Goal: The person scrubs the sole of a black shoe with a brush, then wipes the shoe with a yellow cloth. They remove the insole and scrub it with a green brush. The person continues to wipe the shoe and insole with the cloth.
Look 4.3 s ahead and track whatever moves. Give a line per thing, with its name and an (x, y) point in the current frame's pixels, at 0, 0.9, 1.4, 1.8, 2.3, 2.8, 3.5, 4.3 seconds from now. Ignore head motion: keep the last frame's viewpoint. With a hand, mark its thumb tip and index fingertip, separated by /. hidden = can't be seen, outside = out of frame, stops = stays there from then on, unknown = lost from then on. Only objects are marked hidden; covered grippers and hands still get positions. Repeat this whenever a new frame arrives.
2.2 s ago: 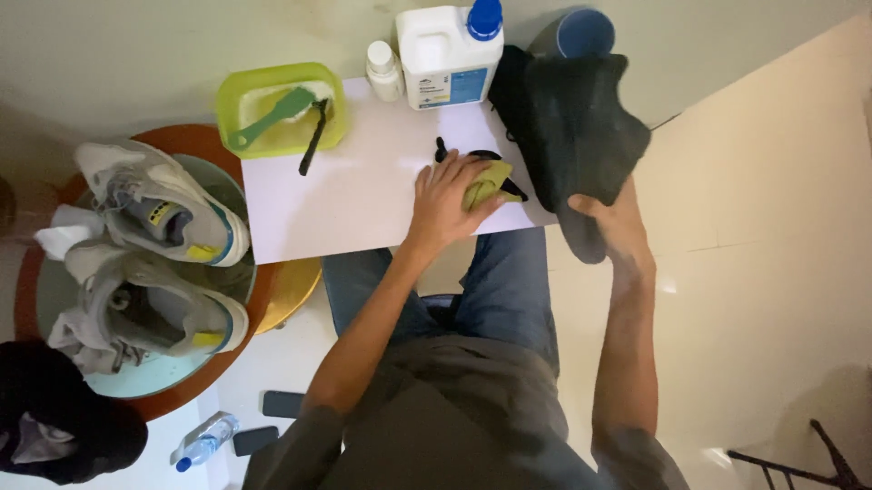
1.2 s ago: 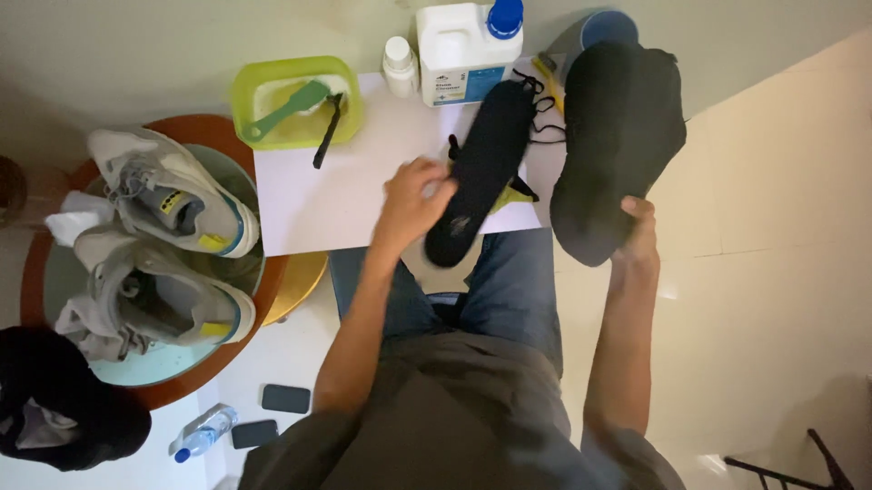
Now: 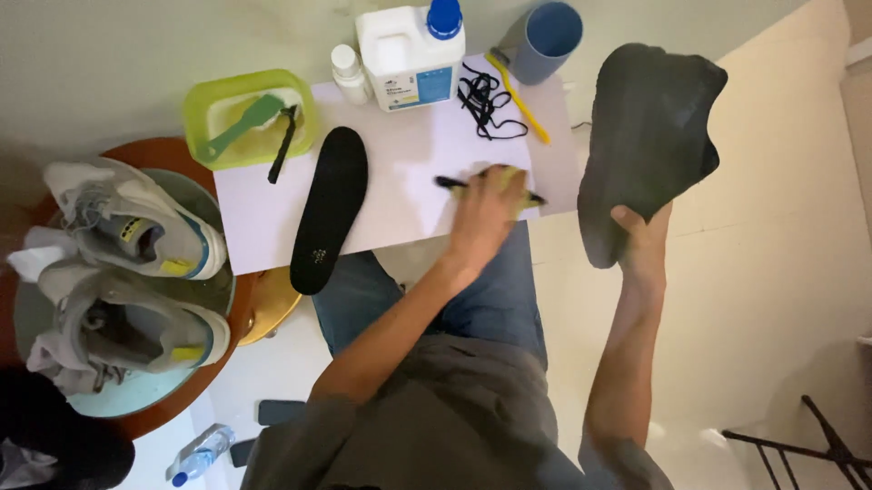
black shoe: (646, 143) (636, 135) (636, 133) (637, 135) (562, 150) (507, 148) (500, 140) (511, 155)
yellow and black cloth: (501, 188) (563, 155) (560, 112) (547, 141) (467, 191) (422, 186) (419, 188) (380, 154)
left hand: (508, 218)/(521, 175) (546, 162)/(554, 138) (573, 131)/(549, 83) (562, 176)/(567, 155) (476, 210)/(475, 182) (425, 199)/(426, 172) (424, 204)/(425, 174) (332, 247)/(318, 221)
right hand: (594, 194)/(653, 143) (596, 180)/(651, 144) (594, 178)/(649, 150) (595, 174)/(651, 146) (539, 203)/(597, 147) (496, 203)/(542, 125) (495, 197)/(539, 114) (366, 161)/(365, 140)

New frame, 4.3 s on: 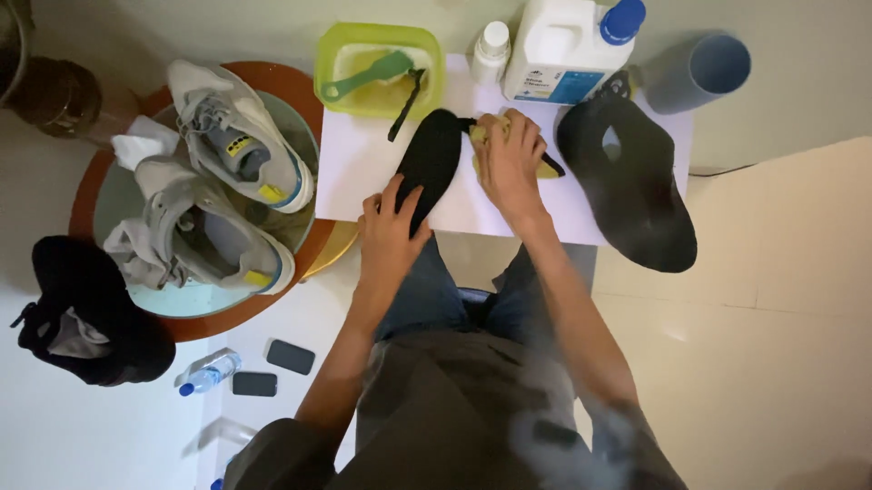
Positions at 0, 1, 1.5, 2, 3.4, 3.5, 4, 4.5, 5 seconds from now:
yellow and black cloth: (507, 143) (457, 90) (422, 148) (373, 160) stops
black insole: (425, 170) (412, 209) (391, 230) (443, 188) (485, 171) (486, 172) (486, 170) (488, 173) (489, 180)
green brush: (371, 75) (371, 75) (371, 75) (371, 75) (345, 80) (340, 69) (340, 91) (434, 176) (473, 149)
left hand: (424, 218)/(419, 190) (400, 257)/(402, 225) (376, 283)/(379, 247) (450, 241)/(438, 211) (341, 90)/(341, 68) (334, 83)/(331, 60) (336, 108)/(332, 102) (428, 198)/(423, 185) (471, 169)/(465, 171)
right hand: (479, 145)/(485, 124) (448, 106)/(455, 79) (427, 181)/(429, 166) (514, 173)/(482, 164) (478, 182)/(484, 145) (479, 182)/(485, 145) (477, 183)/(490, 152) (475, 191)/(502, 152) (504, 188)/(509, 154)

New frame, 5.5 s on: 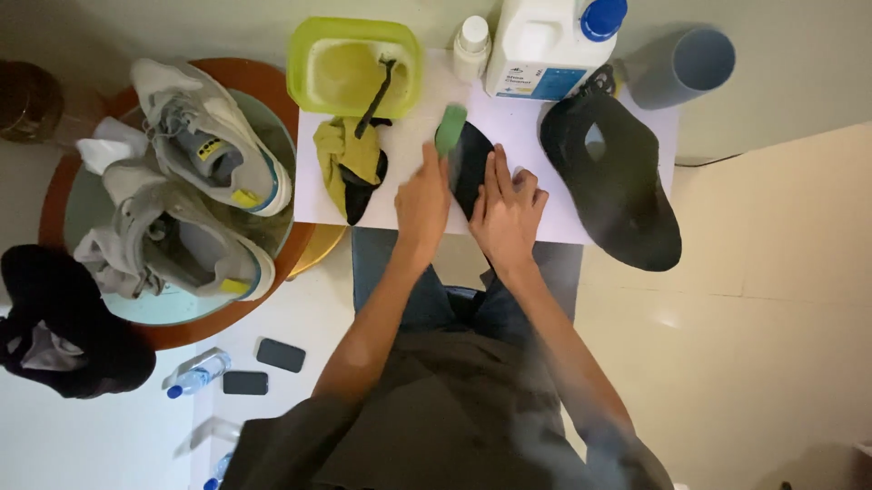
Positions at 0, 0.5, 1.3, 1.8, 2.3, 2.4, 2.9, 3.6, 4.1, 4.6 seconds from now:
green brush: (447, 139) (443, 141) (461, 169) (460, 182) (452, 200) (459, 164) (436, 162) (453, 131) (474, 146) (479, 152)
left hand: (443, 162)/(440, 164) (441, 168)/(435, 155) (458, 191)/(454, 193) (454, 205)/(448, 194) (450, 220)/(435, 223) (452, 178)/(445, 184) (434, 174)/(419, 173) (453, 149)/(441, 143) (473, 163)/(458, 161) (478, 164)/(464, 173)
right hand: (486, 187)/(489, 154) (486, 188)/(490, 157) (484, 183)/(489, 159) (486, 186)/(492, 160) (486, 183)/(488, 159) (485, 186)/(490, 162) (486, 183)/(487, 160) (488, 182)/(488, 161) (487, 184)/(486, 175) (482, 193)/(482, 174)

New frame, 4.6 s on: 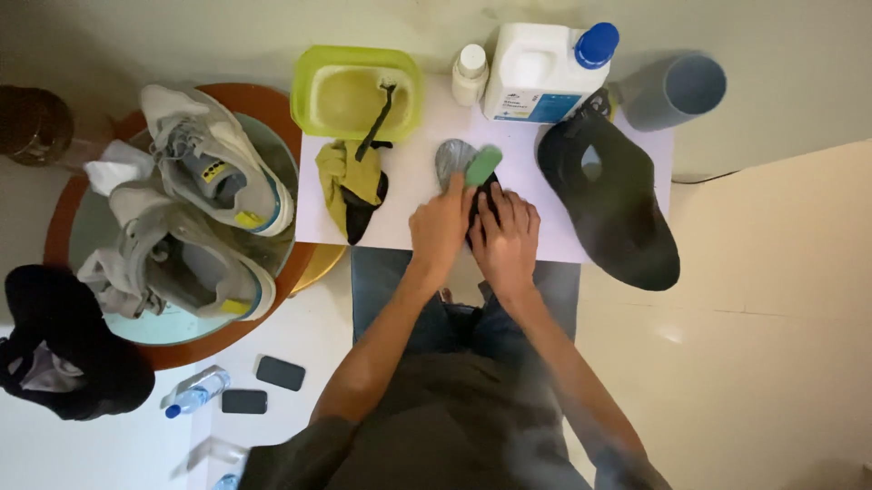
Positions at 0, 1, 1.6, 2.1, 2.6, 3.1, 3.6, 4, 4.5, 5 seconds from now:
green brush: (476, 174) (458, 201) (476, 181) (466, 195) (461, 206) (424, 204) (325, 98) (328, 103) (303, 100) (313, 131)
left hand: (474, 186)/(462, 195) (455, 213)/(442, 216) (473, 198)/(461, 200) (462, 208)/(451, 211) (454, 220)/(441, 213) (419, 217)/(409, 217) (327, 110)/(317, 97) (330, 121)/(324, 99) (302, 120)/(295, 97) (308, 156)/(306, 141)
right hand: (480, 213)/(479, 195) (481, 220)/(482, 214) (483, 218)/(487, 220) (484, 218)/(486, 221) (483, 216)/(484, 219) (483, 215)/(484, 220) (482, 216)/(486, 212) (483, 217)/(487, 215) (482, 219)/(485, 225) (483, 219)/(484, 225)

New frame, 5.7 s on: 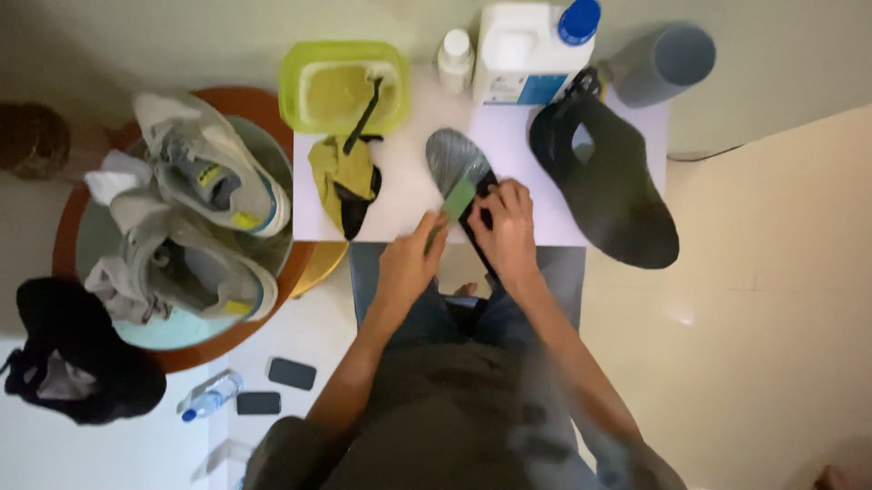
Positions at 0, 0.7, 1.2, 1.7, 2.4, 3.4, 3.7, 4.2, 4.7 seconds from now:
green brush: (451, 210) (465, 182) (454, 188) (463, 197) (481, 164) (470, 190) (467, 192) (468, 163) (462, 142)
left hand: (446, 233)/(444, 223) (459, 204)/(456, 199) (450, 212)/(445, 209) (458, 230)/(459, 216) (479, 206)/(483, 171) (453, 231)/(460, 203) (448, 240)/(455, 203) (450, 205)/(461, 163) (445, 177)/(458, 140)

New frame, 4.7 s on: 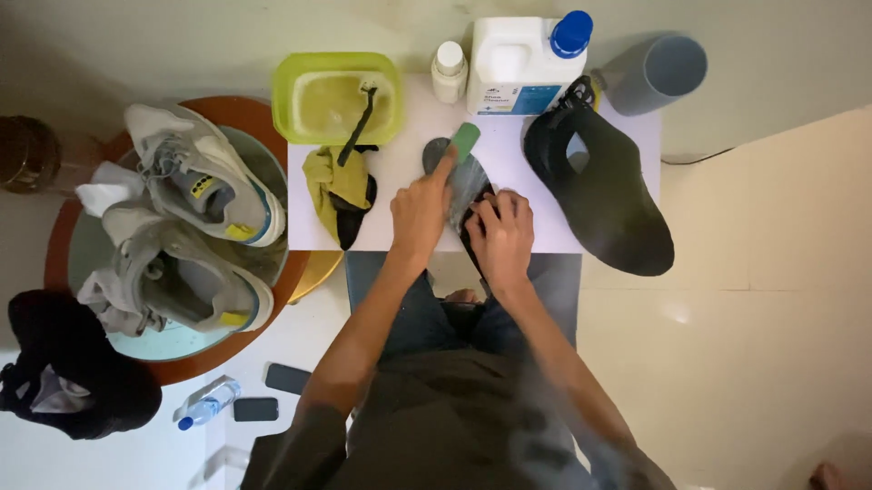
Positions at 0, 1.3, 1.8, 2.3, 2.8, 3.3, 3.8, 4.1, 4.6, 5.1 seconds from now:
green brush: (458, 151) (434, 180) (428, 149) (452, 150) (475, 173) (461, 192) (452, 220) (466, 197) (474, 159) (460, 163)
left hand: (441, 186)/(453, 149) (426, 222)/(426, 186) (420, 189)/(421, 151) (442, 188)/(447, 153) (461, 210)/(471, 177) (441, 226)/(452, 192) (432, 257)/(447, 221) (446, 234)/(461, 200) (454, 197)/(469, 160) (443, 200)/(453, 161)

